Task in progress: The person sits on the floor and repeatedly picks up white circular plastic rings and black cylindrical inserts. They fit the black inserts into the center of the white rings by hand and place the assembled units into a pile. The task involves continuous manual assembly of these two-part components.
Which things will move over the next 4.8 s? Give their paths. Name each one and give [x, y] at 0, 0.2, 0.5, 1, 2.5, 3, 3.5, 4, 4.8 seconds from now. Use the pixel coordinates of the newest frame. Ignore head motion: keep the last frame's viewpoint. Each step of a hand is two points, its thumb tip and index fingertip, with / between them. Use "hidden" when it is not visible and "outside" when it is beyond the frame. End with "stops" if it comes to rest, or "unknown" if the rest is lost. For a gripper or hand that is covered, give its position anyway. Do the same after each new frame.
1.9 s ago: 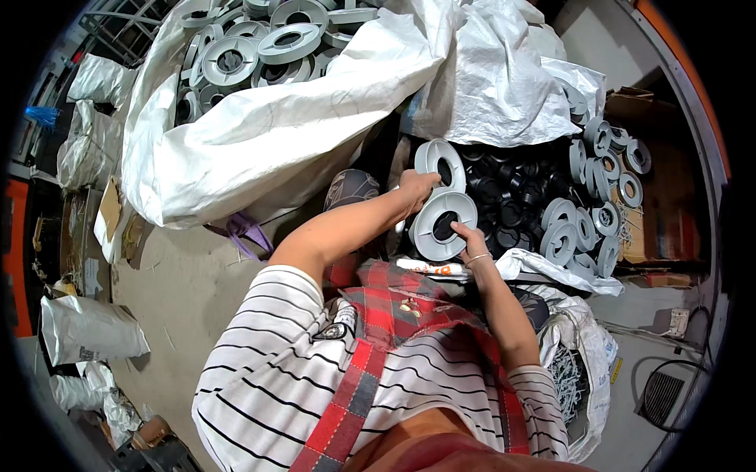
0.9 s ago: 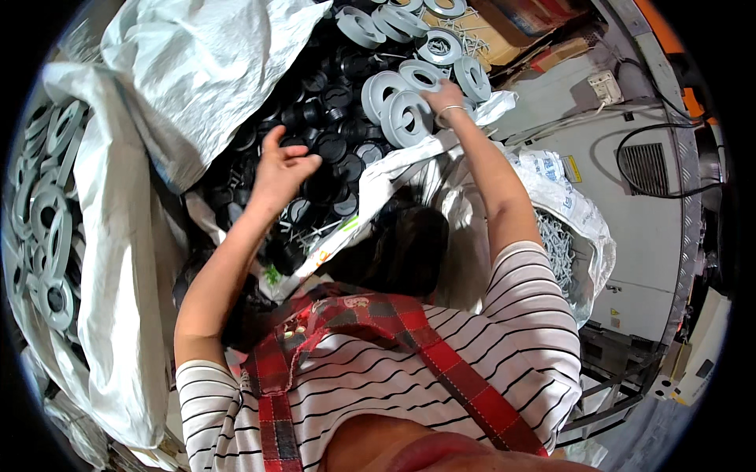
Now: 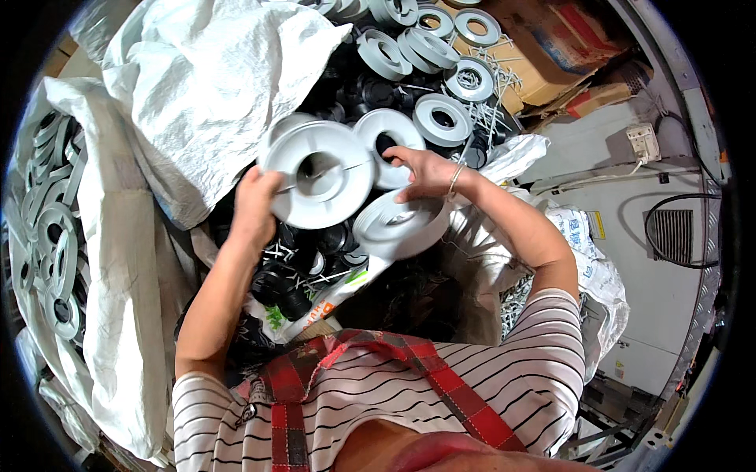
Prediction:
white plastic ring: [317, 173] [253, 210] [245, 212] [247, 221] [168, 245] [186, 269] [201, 298] [177, 294] [143, 284]
white plastic ring: [289, 130] [225, 203] [237, 247] [253, 254] stops
white plastic ring: [387, 147] [361, 157] [361, 157] [353, 179] [262, 269] stops
white plastic ring: [402, 222] [346, 273] stops
white plastic ring: [384, 54] [382, 52] [376, 57] [359, 129] [294, 267] stops
white plastic ring: [430, 50] [430, 50] [419, 45] [400, 101] stops
black threaded insert: hidden hidden hidden hidden hidden [259, 182] [259, 231] [248, 208] hidden
left hand: [282, 177]/[284, 166] [221, 216]/[226, 206] [210, 221]/[216, 208] [241, 221]/[204, 201] [187, 194]/[194, 195] [205, 201]/[234, 189] [217, 215]/[248, 211] [214, 225]/[238, 214] [204, 222]/[177, 198]
right hand: [401, 195]/[393, 157] [391, 80]/[408, 68] [397, 62]/[443, 53] [386, 138]/[396, 134] [333, 138]/[317, 124] [249, 199]/[256, 158] [296, 230]/[227, 226] [269, 230]/[230, 195] [260, 254]/[267, 232]

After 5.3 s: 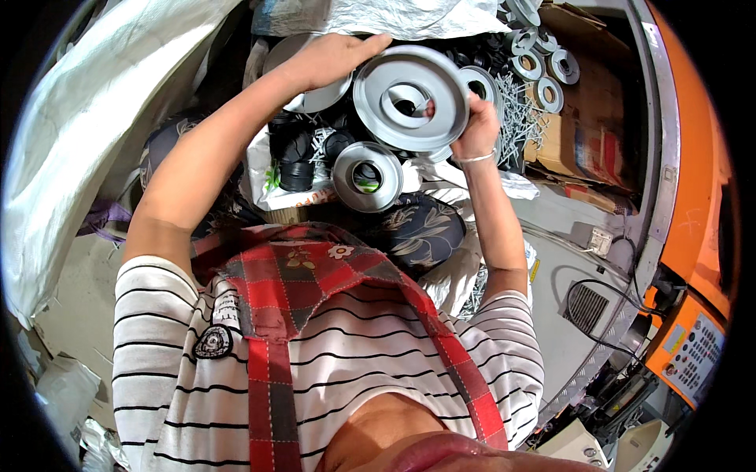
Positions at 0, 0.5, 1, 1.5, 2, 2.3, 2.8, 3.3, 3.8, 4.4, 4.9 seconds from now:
white plastic ring: [410, 98] [351, 30] [401, 76] [395, 101] [390, 102] [385, 127] [401, 102] [403, 94] [407, 49] [357, 52] [357, 52]
white plastic ring: [433, 138] [433, 138] [433, 138] [433, 138] [433, 138] [433, 138] [433, 138] [433, 138] [434, 132] [413, 77] [406, 61]
black threaded insert: hidden hidden [421, 74] [409, 108] [409, 99] [403, 131] [418, 102] [414, 94] hidden hidden hidden
left hand: [384, 53]/[355, 65] [377, 26]/[362, 31] [405, 37]/[408, 57] [415, 59]/[409, 82] [407, 54]/[409, 75] [418, 74]/[407, 97] [412, 59]/[417, 80] [415, 65]/[412, 81] [402, 84]/[380, 45] [408, 62]/[403, 65] [400, 31]/[403, 46]
right hand: [465, 98]/[434, 88] [409, 53]/[416, 59] [409, 82]/[424, 68] [429, 124]/[404, 82] [406, 131]/[414, 77] [414, 151]/[404, 109] [408, 127]/[418, 77] [396, 106]/[416, 81] [432, 87]/[428, 90] [443, 65]/[446, 65] [419, 87]/[426, 72]

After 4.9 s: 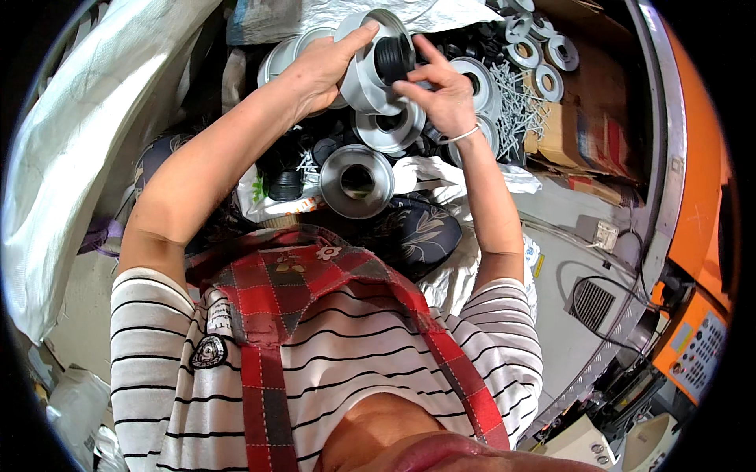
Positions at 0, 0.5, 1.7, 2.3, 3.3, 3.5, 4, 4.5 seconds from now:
white plastic ring: [389, 122] hidden [382, 57] [412, 98] [408, 61] [370, 55] stops
white plastic ring: [357, 182] [357, 182] [357, 182] [357, 182] [357, 182] [357, 183] [404, 101] [421, 99]
white plastic ring: [376, 61] [382, 106] [324, 57] stops
black threaded insert: [393, 59] [405, 99] hidden [345, 56] hidden hidden hidden hidden
black threaded insert: hidden hidden [410, 81] [436, 100] [376, 52] [365, 45] [361, 50] [356, 56]
left hand: [374, 28]/[382, 43] [393, 53]/[395, 74] [387, 50]/[381, 64] [418, 79]/[426, 85] [389, 91]/[386, 39] [375, 98]/[377, 57] [408, 70]/[400, 81] [419, 69]/[423, 81]
right hand: [402, 85]/[409, 68] [415, 127]/[398, 74] [413, 66]/[415, 79] [421, 115]/[444, 81] [385, 141]/[407, 134] [373, 177]/[383, 160] [431, 117]/[431, 114] [425, 119]/[443, 85]

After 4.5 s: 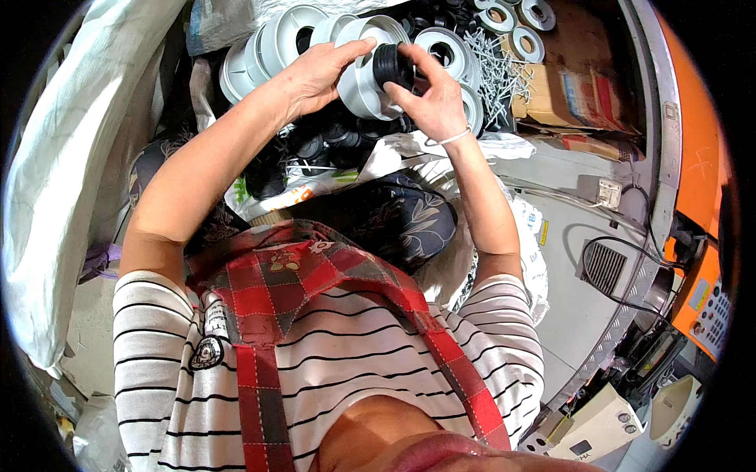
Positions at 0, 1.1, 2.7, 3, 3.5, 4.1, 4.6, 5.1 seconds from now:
white plastic ring: [374, 68] [380, 67] [304, 21] stops
white plastic ring: [442, 53] [442, 53] [359, 42] [376, 50] [377, 75] [351, 18] stops
white plastic ring: hidden hidden [472, 84] [472, 84] [462, 84] [456, 84] [396, 73] [380, 71]
black threaded insert: [393, 67] [396, 75] [317, 13] [317, 13] [317, 13] hidden hidden hidden
black threaded insert: hidden hidden hidden [396, 48] [400, 79] hidden hidden hidden
left hand: [373, 41]/[382, 53] [386, 73]/[383, 68] [369, 29]/[370, 42] [371, 26]/[386, 38] [374, 45]/[385, 58] [348, 49]/[350, 2] [385, 72]/[387, 77] [388, 53]/[399, 62]
right hand: [390, 92]/[404, 54] [381, 96]/[408, 60] [407, 94]/[415, 93] [403, 77]/[406, 66] [403, 103]/[397, 47] [441, 110]/[460, 88] [427, 75]/[427, 81] [424, 86]/[445, 67]

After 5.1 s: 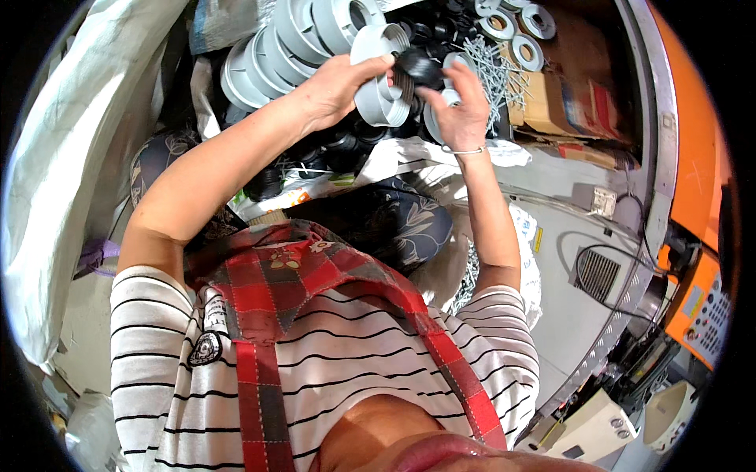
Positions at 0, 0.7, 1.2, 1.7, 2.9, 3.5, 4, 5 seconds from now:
white plastic ring: [380, 76] [395, 84] [375, 29] hidden [370, 12] stops
white plastic ring: [443, 118] [453, 118] [457, 117] [387, 81] [394, 112] [396, 117] [395, 76] [372, 11]
white plastic ring: [461, 68] [461, 68] [461, 68] [461, 68] [461, 68] [461, 68] [461, 68] [458, 94]
black threaded insert: [419, 68] [416, 90] hidden hidden hidden hidden hidden hidden
black threaded insert: hidden hidden hidden [435, 82] [415, 122] [418, 121] [415, 84] hidden
left hand: [388, 58]/[399, 67] [393, 71]/[404, 75] [363, 40]/outside [394, 71]/[393, 77] [404, 82]/[406, 97] [402, 84]/[409, 95] [406, 94]/[406, 67] [397, 3]/outside
right hand: [423, 91]/[444, 73] [409, 116]/[418, 61] [438, 130]/[461, 109] [428, 95]/[436, 85] [414, 147]/[417, 93] [414, 145]/[417, 96] [413, 105]/[415, 94] [437, 109]/[457, 96]

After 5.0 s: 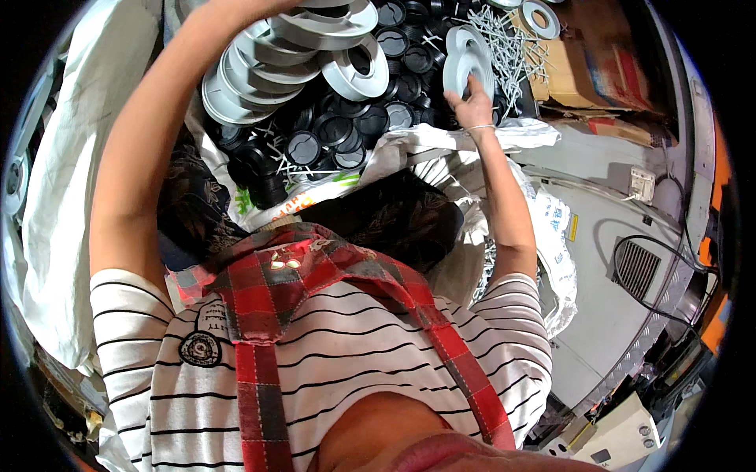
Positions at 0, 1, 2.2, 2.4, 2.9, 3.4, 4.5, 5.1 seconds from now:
white plastic ring: [465, 74] [365, 56] [388, 80] [383, 98] [413, 29] [388, 24] hidden hidden
white plastic ring: hidden hidden [441, 64] [441, 64] [449, 72] [443, 63] [336, 38] [354, 76]
black threaded insert: hidden [434, 56] [412, 87] [406, 107] [393, 8] hidden hidden hidden
black threaded insert: hidden hidden hidden hidden hidden hidden [379, 48] [368, 82]
left hand: outside [374, 43]/[386, 53] [392, 96]/[392, 93] [388, 83]/[398, 91] [393, 81]/[398, 15] [380, 60]/[374, 33] [334, 24]/[343, 24] [332, 46]/[361, 51]
right hand: [447, 93]/[468, 77] [426, 86]/[434, 79] [396, 106]/[420, 72] [405, 130]/[404, 73] [474, 58]/[465, 62] [483, 86]/[482, 82] [385, 81]/[396, 62] [381, 112]/[350, 56]

